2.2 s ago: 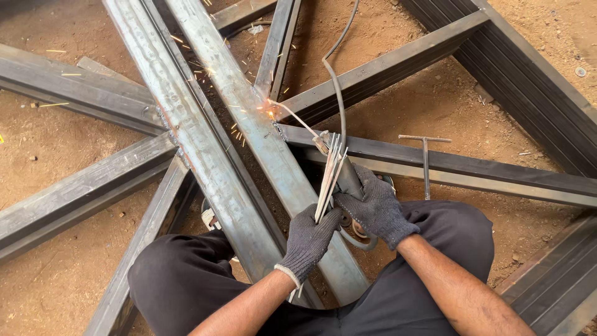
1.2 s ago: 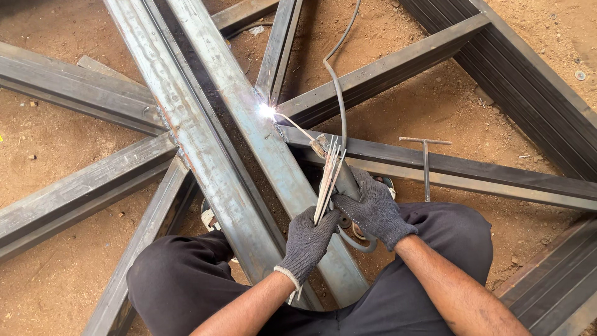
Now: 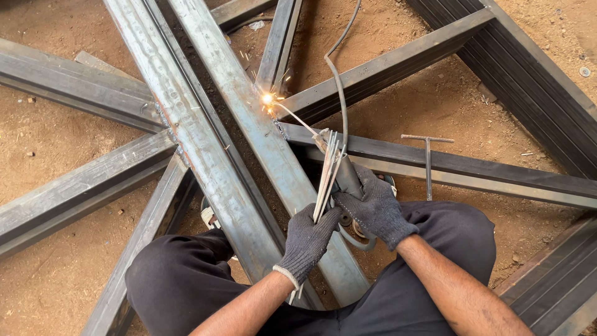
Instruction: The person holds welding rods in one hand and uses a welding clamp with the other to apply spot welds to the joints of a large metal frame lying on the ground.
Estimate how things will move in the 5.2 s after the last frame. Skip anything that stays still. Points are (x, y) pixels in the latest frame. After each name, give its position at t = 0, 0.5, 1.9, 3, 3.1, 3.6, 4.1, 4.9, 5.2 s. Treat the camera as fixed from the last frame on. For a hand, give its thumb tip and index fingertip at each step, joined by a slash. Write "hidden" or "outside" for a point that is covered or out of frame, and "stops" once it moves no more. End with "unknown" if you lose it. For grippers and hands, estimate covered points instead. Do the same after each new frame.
left hand: (339, 210)/(334, 223) (338, 209)/(334, 221) (138, 159)/(142, 166) (130, 164)/(132, 172) (133, 166)/(132, 171) (126, 163)/(129, 171) (101, 144)/(111, 157) (272, 170)/(278, 165) (208, 152)/(202, 138)
right hand: (333, 197)/(348, 164) (331, 197)/(345, 168) (358, 184)/(362, 170) (342, 179)/(348, 165) (341, 179)/(348, 164) (339, 179)/(345, 166) (341, 180)/(344, 170) (377, 170)/(379, 162) (382, 169)/(381, 157)

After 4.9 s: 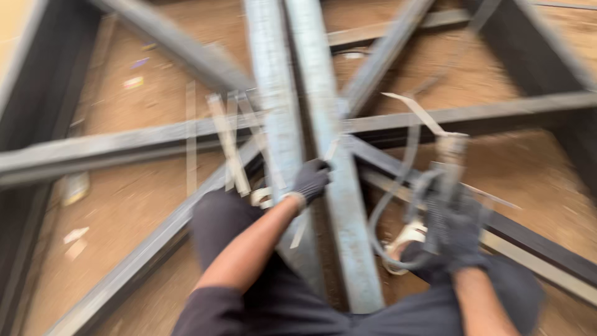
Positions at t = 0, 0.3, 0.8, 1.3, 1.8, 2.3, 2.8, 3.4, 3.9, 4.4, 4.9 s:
left hand: (325, 170)/(330, 168) (281, 132)/(280, 120) (258, 137)/(266, 117) (267, 137)/(265, 126) (282, 141)/(277, 126) (166, 171)/(166, 162) (163, 285)/(170, 290) (162, 282)/(168, 293) (178, 297)/(183, 293) (143, 324)/(154, 318) (180, 319)/(190, 317)
right hand: (427, 198)/(431, 189) (431, 199)/(434, 188) (422, 197)/(426, 187) (414, 193)/(417, 188) (413, 194)/(418, 188) (412, 192)/(417, 181) (405, 187)/(409, 183) (400, 178)/(406, 171) (392, 175)/(397, 173) stops

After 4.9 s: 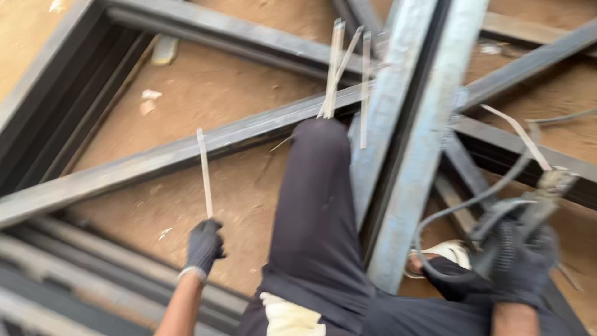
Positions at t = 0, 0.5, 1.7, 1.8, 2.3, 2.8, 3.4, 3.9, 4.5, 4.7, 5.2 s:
left hand: (217, 230)/(223, 232) (181, 209)/(189, 206) (175, 199)/(182, 199) (179, 197)/(184, 196) (200, 210)/(203, 211) (206, 214)/(208, 218) (198, 216)/(199, 221) (198, 210)/(205, 216) (197, 204)/(197, 205) (202, 206)/(199, 211) (180, 195)/(177, 198)
right hand: (508, 227)/(512, 229) (512, 231)/(516, 227) (514, 231)/(518, 230) (516, 233)/(518, 232) (514, 234)/(518, 233) (514, 230)/(516, 232) (507, 235)/(513, 233) (515, 231)/(519, 235) stops

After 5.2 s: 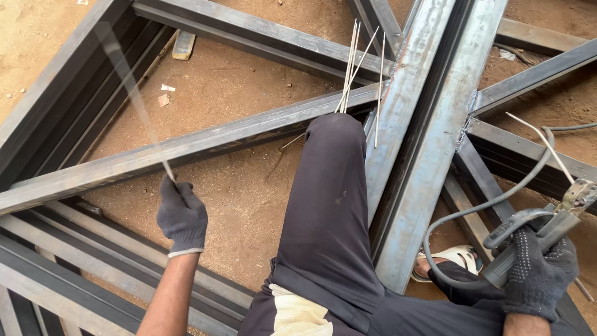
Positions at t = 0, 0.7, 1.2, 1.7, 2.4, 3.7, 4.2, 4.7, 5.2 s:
left hand: (186, 182)/(183, 185) (215, 203)/(212, 201) (212, 195)/(209, 188) (229, 212)/(236, 216) (244, 190)/(249, 193) (420, 190)/(422, 194) (422, 194)/(424, 200) (423, 195)/(426, 202) (425, 195)/(428, 204)
right hand: (524, 231)/(526, 232) (515, 230)/(518, 229) (517, 225)/(522, 223) (515, 233)/(521, 231) (502, 225)/(513, 217) (492, 227)/(501, 223) (485, 229)/(499, 225) (474, 221)/(499, 209) (469, 221)/(492, 209)

